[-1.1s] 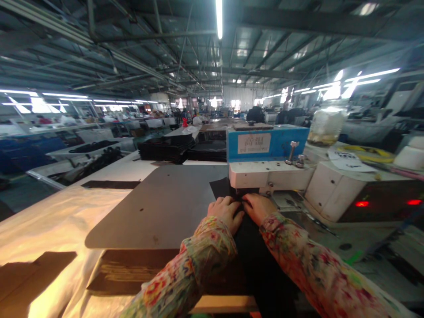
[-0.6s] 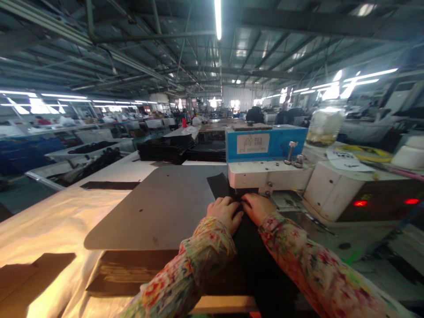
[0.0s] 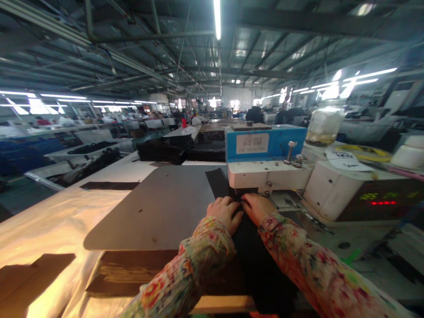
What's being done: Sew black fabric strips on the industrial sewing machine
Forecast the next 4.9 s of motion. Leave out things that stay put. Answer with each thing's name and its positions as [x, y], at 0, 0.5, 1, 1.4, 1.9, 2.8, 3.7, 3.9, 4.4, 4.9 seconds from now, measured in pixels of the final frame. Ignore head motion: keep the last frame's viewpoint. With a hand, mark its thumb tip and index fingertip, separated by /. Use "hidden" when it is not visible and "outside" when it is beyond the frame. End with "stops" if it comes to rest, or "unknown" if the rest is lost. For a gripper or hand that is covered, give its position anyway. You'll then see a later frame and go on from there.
black fabric strip: [250, 240] [247, 233] [246, 227] [244, 222] [238, 206] [220, 186] [212, 175] [208, 176] [210, 189] [212, 207]
right hand: [243, 203]/[240, 201] [243, 203]/[241, 201] [243, 202]/[240, 201] [243, 202]/[240, 201] [243, 202]/[241, 201] [243, 201]/[241, 202] [243, 202]/[242, 204] [247, 211]/[242, 209] [251, 216]/[245, 216] [231, 275]/[221, 285]

